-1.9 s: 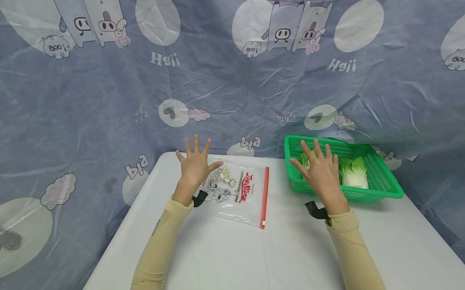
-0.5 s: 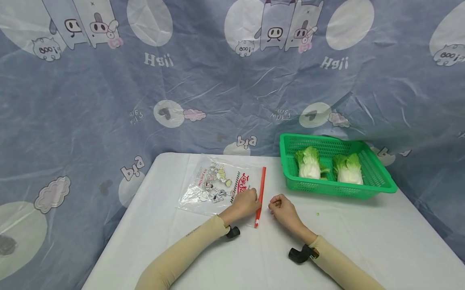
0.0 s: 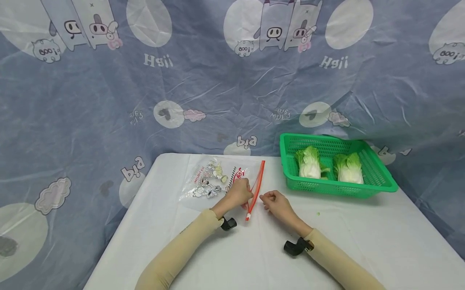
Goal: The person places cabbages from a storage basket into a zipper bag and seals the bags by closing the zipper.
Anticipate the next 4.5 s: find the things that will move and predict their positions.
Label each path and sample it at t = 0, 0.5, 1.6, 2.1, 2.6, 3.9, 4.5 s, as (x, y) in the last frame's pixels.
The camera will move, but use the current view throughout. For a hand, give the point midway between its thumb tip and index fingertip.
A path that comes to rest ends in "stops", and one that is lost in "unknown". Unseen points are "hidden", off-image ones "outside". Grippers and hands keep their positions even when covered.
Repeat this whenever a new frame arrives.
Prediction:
clear zipper bag with red seal: (221, 185) (217, 180) (212, 183) stops
small napa cabbage: (310, 164) (310, 164) (310, 164) (310, 164) (308, 163) (309, 150) (305, 138)
left hand: (255, 194) (246, 171) (244, 174) (245, 174) (247, 177) (245, 174) (244, 172)
right hand: (268, 197) (260, 183) (264, 186) (308, 158) (315, 158) (317, 154) (311, 139)

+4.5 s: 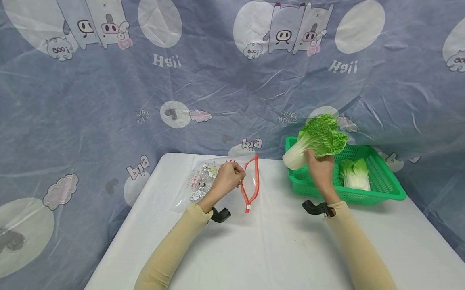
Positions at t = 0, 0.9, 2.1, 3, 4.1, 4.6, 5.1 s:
clear zipper bag with red seal: (217, 185) (216, 181) (220, 183) (221, 189) (225, 189) (230, 188) (232, 188)
small napa cabbage: (314, 143) (259, 175) (254, 186) (252, 194) (249, 202) (251, 196) (253, 194)
left hand: (250, 175) (248, 170) (254, 172) (258, 171) (266, 182) (264, 179) (262, 177)
right hand: (318, 143) (263, 176) (256, 187) (254, 185) (251, 195) (258, 190) (282, 182)

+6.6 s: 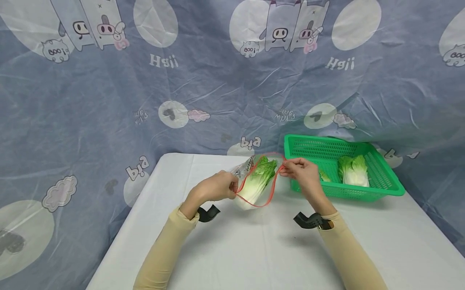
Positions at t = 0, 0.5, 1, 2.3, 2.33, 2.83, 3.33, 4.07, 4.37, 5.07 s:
clear zipper bag with red seal: (248, 179) (257, 165) (253, 163) (216, 169) (215, 171) (222, 178) (226, 180) stops
small napa cabbage: (256, 182) (257, 168) (254, 170) (209, 179) stops
small napa cabbage: (355, 172) (355, 172) (355, 172) (355, 172) (355, 172) (355, 172) (355, 172) (354, 171) (354, 171) (350, 162)
left hand: (238, 196) (233, 160) (228, 147) (214, 170) (217, 173) (245, 174) (254, 173) stops
right hand: (290, 162) (303, 155) (304, 151) (256, 140) (257, 141) (270, 155) (319, 159) (364, 166) (363, 173) (358, 169)

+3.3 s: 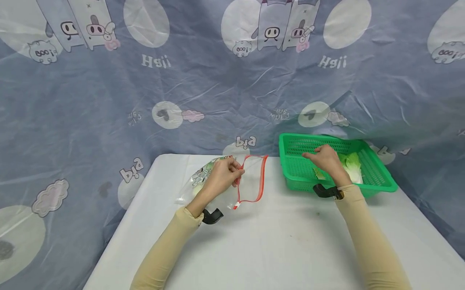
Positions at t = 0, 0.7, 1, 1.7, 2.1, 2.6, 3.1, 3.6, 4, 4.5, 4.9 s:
small napa cabbage: (351, 168) (348, 168) (347, 168) (343, 160) (338, 143) (319, 137) (297, 143) (259, 163) (254, 171) (249, 184) (248, 183)
right hand: (313, 157) (357, 163) (357, 170) (352, 167) (345, 152) (331, 142) (302, 148) (269, 168) (265, 171) (257, 186) (256, 185)

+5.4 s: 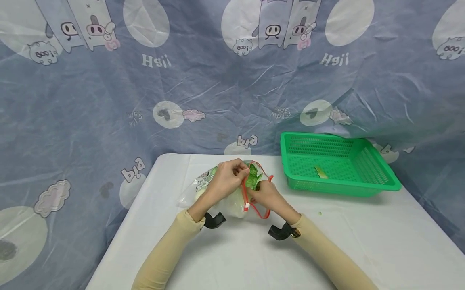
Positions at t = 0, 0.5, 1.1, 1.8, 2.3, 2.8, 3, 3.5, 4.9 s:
clear zipper bag with red seal: (225, 188) (228, 186) (238, 184) (244, 177) (244, 173) (234, 163) (228, 166) (228, 169) (224, 173)
small napa cabbage: (208, 186) (210, 188) (220, 182) (233, 175) (231, 185) (220, 177) (216, 182) (216, 188) (214, 188)
small napa cabbage: (242, 189) (240, 187) (245, 183) (254, 178) (250, 173) (237, 163) (233, 167) (232, 172) (232, 174)
left hand: (254, 172) (250, 168) (246, 165) (252, 203) (243, 181) (210, 145) (203, 140) (215, 146) (210, 144)
right hand: (253, 190) (271, 177) (272, 167) (282, 158) (286, 153) (283, 146) (278, 146) (271, 139) (242, 153)

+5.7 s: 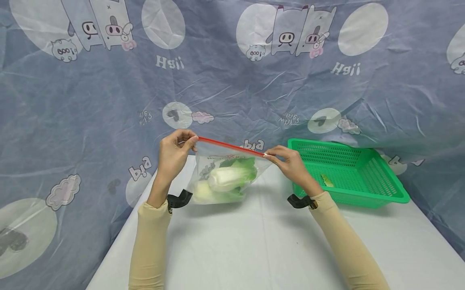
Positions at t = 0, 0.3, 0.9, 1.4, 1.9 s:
clear zipper bag with red seal: (226, 173) (225, 172) (224, 172) (199, 161) hidden
small napa cabbage: (214, 192) (212, 192) (213, 193) (187, 176) hidden
small napa cabbage: (232, 176) (230, 175) (228, 174) (205, 160) hidden
left hand: (202, 138) (198, 137) (199, 136) (186, 133) unknown
right hand: (270, 157) (275, 158) (270, 154) (245, 143) unknown

